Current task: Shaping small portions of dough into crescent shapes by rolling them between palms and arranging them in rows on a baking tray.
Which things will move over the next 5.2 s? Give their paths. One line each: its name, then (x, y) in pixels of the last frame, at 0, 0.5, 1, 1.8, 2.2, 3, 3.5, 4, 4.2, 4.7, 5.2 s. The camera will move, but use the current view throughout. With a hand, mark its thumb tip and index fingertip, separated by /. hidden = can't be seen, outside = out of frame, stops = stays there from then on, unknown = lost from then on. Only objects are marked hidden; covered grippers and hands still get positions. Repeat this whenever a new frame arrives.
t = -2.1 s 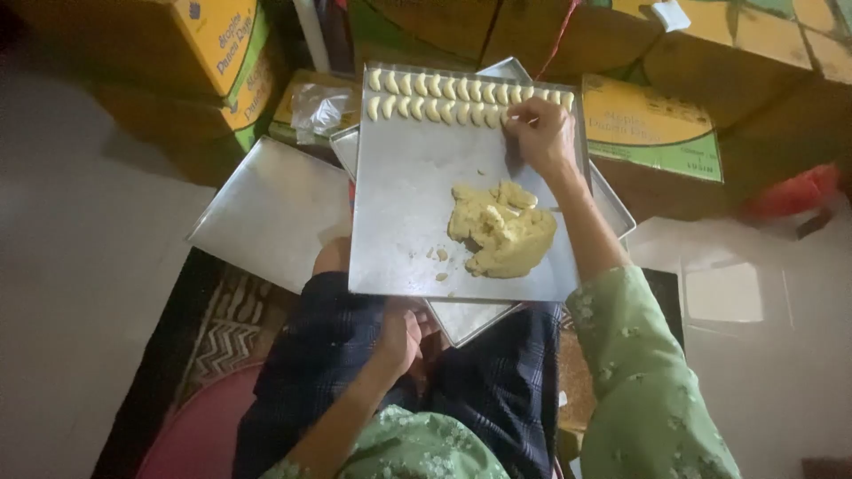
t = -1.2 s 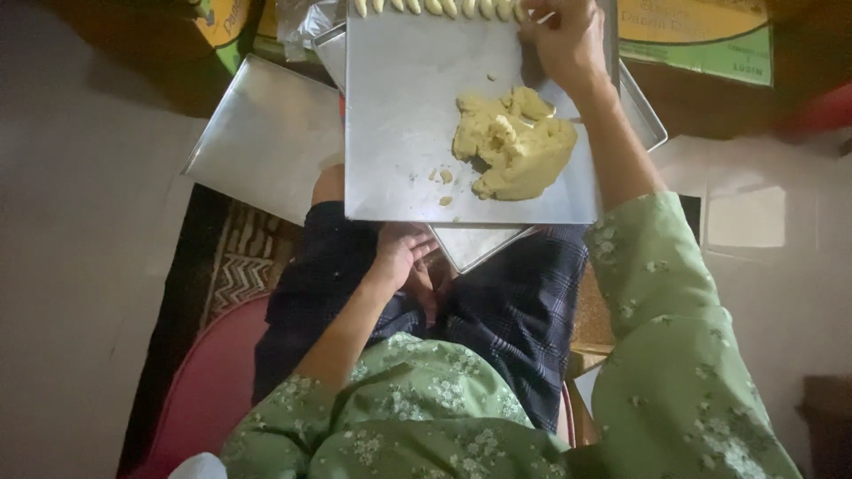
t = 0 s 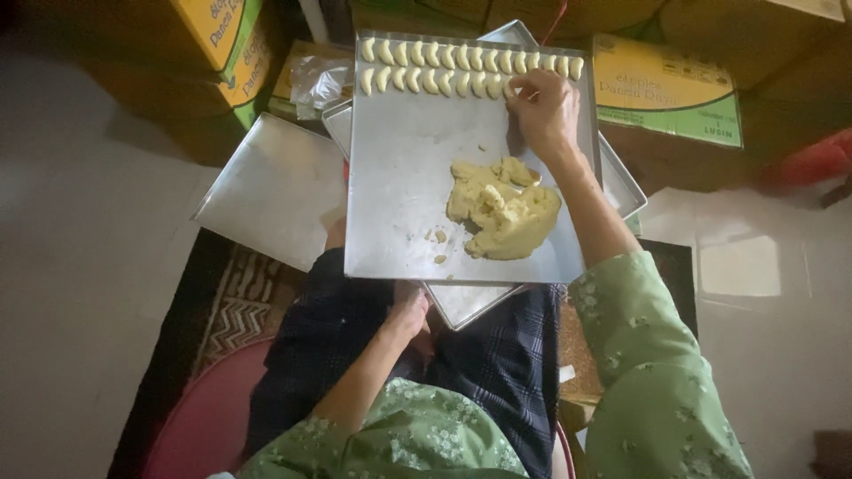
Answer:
crescent-shaped dough piece: hidden hidden hidden hidden hidden hidden (512, 173) (505, 173) (517, 163) (506, 159) (483, 158)
left hand: (431, 282)/(427, 261) (427, 287)/(428, 266) (391, 275)/(418, 262) (409, 280)/(428, 285) (412, 292)/(431, 307) (440, 290)/(449, 295) (442, 272)/(450, 268) (500, 181)/(503, 168) (516, 162)/(510, 159) (479, 163)/(503, 156) (489, 146)/(489, 144)
right hand: (515, 102)/(513, 89) (537, 93)/(532, 71) (590, 106)/(594, 80) (589, 110)/(587, 94) (564, 116)/(564, 125) (490, 196)/(484, 189) (512, 179)/(514, 164) (513, 172)/(519, 162) (510, 177)/(520, 153) (515, 167)/(530, 146) (476, 172)/(487, 143)

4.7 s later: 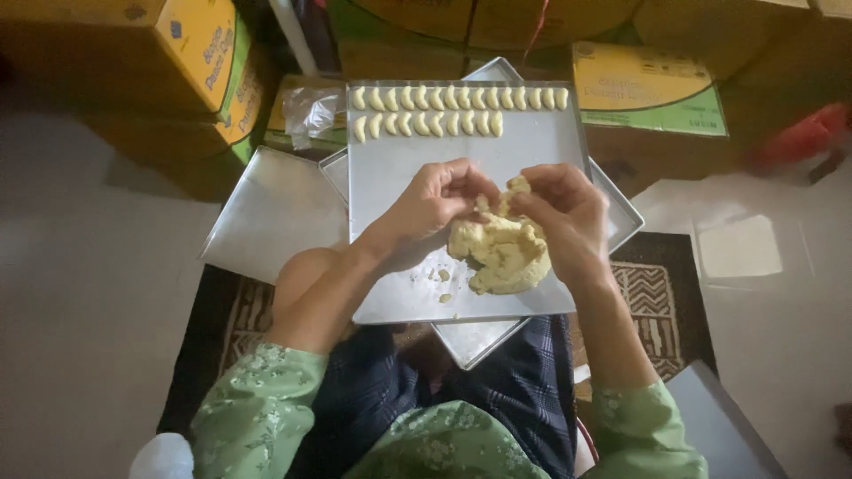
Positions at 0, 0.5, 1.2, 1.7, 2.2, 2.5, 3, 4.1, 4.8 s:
crescent-shaped dough piece: (503, 196) (480, 199) (490, 206) (496, 185) (486, 171) hidden hidden hidden hidden
left hand: (477, 204)/(500, 194) (485, 189)/(485, 184) (483, 207)/(490, 200) (491, 187)/(501, 174) (476, 164)/(486, 156) (480, 173)/(498, 167) (470, 163)/(482, 189) (385, 118)/(464, 107) (384, 118)/(460, 110)
right hand: (513, 200)/(525, 179) (475, 212)/(483, 185) (483, 213)/(480, 200) (475, 204)/(479, 170) (475, 181)/(474, 155) (474, 183)/(478, 172) (468, 187)/(476, 166) (420, 271)/(417, 177) (421, 278)/(415, 195)

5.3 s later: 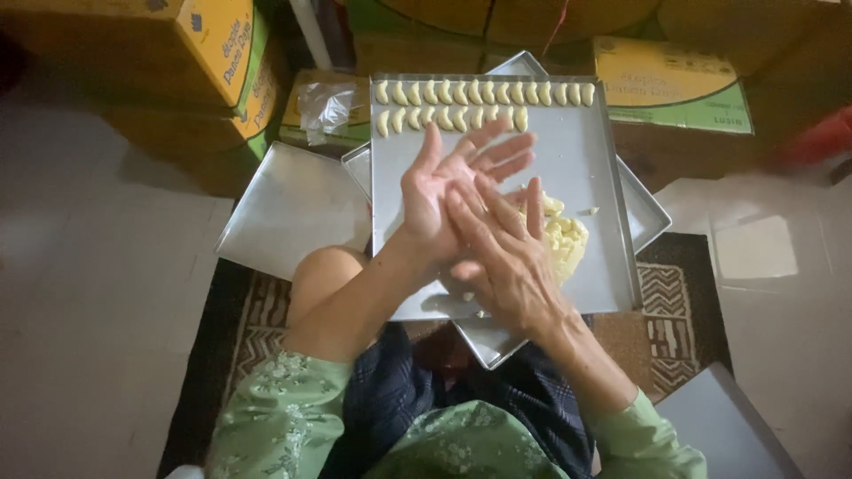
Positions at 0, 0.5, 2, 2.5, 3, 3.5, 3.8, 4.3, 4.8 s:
crescent-shaped dough piece: hidden hidden hidden hidden (460, 208) (506, 186) (523, 181) (535, 189) (521, 186)
left hand: (421, 124)/(503, 116) (407, 110)/(482, 97) (429, 129)/(507, 120) (409, 119)/(485, 108) (423, 121)/(499, 111) (500, 151)/(520, 136) (515, 166)/(520, 160) (528, 177)/(531, 176) (534, 192)/(536, 178)
right hand: (455, 283)/(450, 192) (461, 290)/(448, 208) (451, 279)/(448, 191) (455, 293)/(442, 204) (467, 236)/(468, 182) (509, 195)/(507, 179) (510, 203)/(527, 170) (519, 199)/(536, 176) (527, 196)/(531, 193)

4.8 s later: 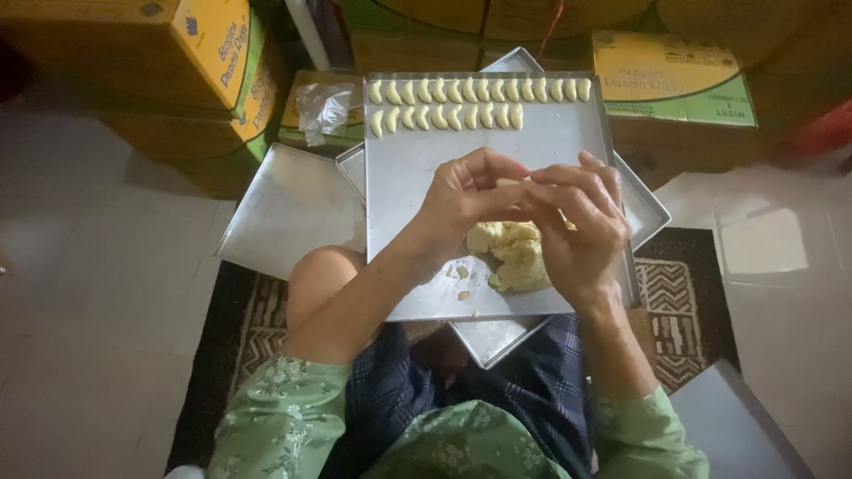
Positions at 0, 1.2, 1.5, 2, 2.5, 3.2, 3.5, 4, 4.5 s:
crescent-shaped dough piece: (513, 182) (526, 185) (526, 189) (485, 197) (448, 204) (446, 205) (445, 205) (443, 206) (454, 205)
left hand: (525, 188)/(528, 174) (513, 172)/(529, 185) (512, 170)/(534, 195) (420, 131)/(497, 124) (422, 128)/(505, 116) (420, 127)/(502, 114) (424, 129)/(505, 119) (406, 125)/(494, 107) (414, 122)/(493, 109)
right hand: (518, 193)/(522, 190) (512, 202)/(538, 163) (523, 196)/(530, 180) (444, 281)/(446, 198) (443, 282)/(453, 183) (441, 289)/(448, 196) (442, 284)/(447, 190) (440, 302)/(448, 200) (469, 252)/(468, 180)

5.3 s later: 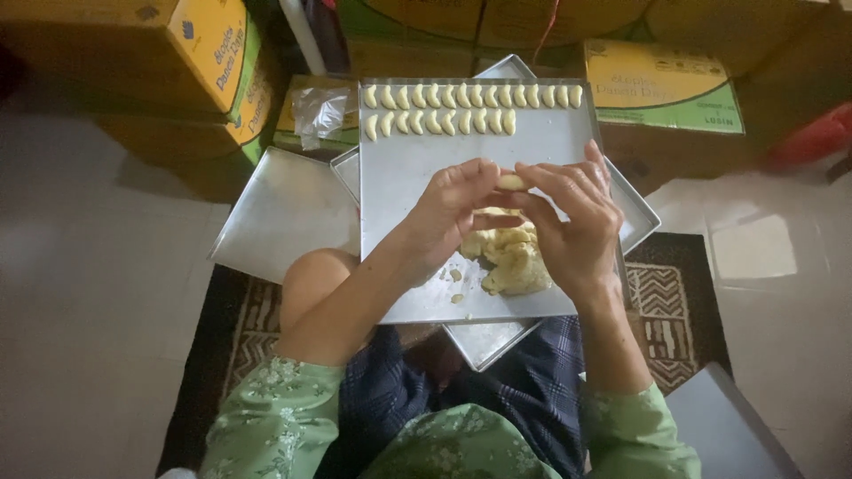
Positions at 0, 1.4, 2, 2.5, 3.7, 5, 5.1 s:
crescent-shaped dough piece: (511, 182) (521, 123) (525, 123) (515, 122) stops
small dough piece: hidden hidden hidden hidden (492, 202) (509, 186) (512, 187)
left hand: (494, 162)/(512, 179) (464, 147)/(482, 138) (461, 144)/(478, 132) (451, 138)/(467, 128) (469, 152)/(479, 141) (505, 191)/(510, 180) (505, 188)/(510, 179)
right hand: (514, 193)/(516, 173) (530, 132)/(521, 113) (522, 135)/(522, 111) (502, 201)/(499, 194) (498, 207)/(490, 199) (508, 191)/(510, 183) (517, 192)/(519, 183)

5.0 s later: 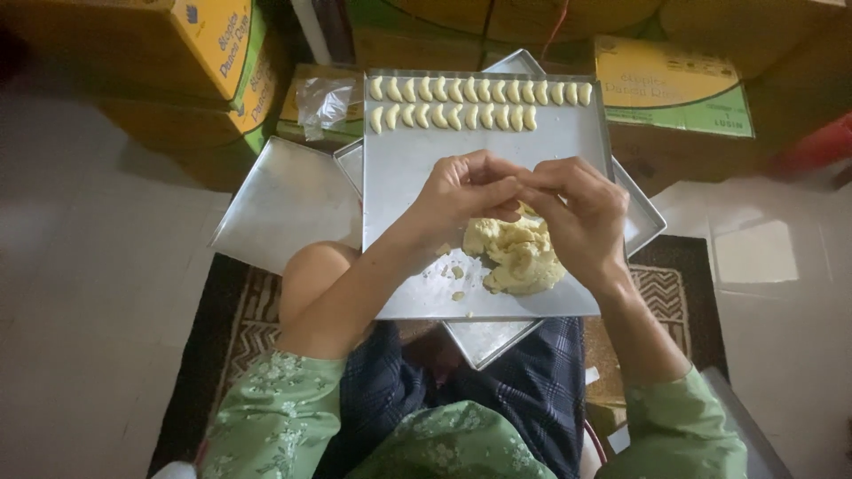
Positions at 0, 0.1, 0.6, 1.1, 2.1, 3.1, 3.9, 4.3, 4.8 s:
small dough piece: (522, 182) (524, 183) (513, 174) (523, 188) hidden (457, 206) (467, 202) (506, 162) (492, 173)
left hand: (517, 187)/(523, 176) (517, 184)/(523, 175) (512, 171)/(517, 167) (520, 176)/(522, 195) (453, 132)/(520, 140) (415, 124)/(497, 116) (421, 118)/(502, 106) (401, 111)/(459, 89) (400, 111)/(455, 96)
right hand: (520, 187)/(522, 180) (529, 189)/(531, 180) (526, 201)/(531, 189) (521, 192)/(528, 168) (458, 217)/(452, 202) (452, 276)/(458, 178) (469, 215)/(465, 187) (514, 172)/(510, 154) (498, 178)/(496, 165)

